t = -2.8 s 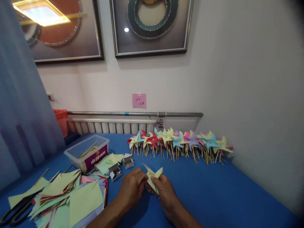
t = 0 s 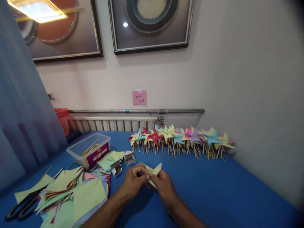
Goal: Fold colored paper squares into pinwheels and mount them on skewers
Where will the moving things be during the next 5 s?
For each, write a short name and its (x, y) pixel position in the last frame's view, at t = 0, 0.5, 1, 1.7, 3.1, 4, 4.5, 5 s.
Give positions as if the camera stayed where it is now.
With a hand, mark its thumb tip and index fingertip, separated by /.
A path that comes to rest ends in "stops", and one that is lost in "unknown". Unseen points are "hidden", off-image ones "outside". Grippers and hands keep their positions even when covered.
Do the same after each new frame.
left hand: (150, 176)/(148, 178) (148, 175)/(146, 177) (148, 175)/(146, 177) (149, 174)/(144, 175) (150, 174)/(142, 172) (149, 174)/(144, 173) (147, 169)/(143, 170) (150, 174)/(143, 177)

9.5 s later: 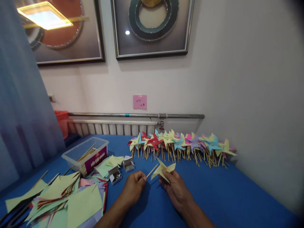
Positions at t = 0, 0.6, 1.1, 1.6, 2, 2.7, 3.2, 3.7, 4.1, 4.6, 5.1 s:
wooden skewer: (150, 173) (151, 180) (151, 181) (151, 180) (151, 181) stops
left hand: (147, 178)/(145, 183) (152, 181)/(148, 190) (153, 180)/(148, 190) (153, 180)/(147, 190) (151, 181)/(147, 190) (148, 183)/(148, 190) (147, 183)/(149, 190) stops

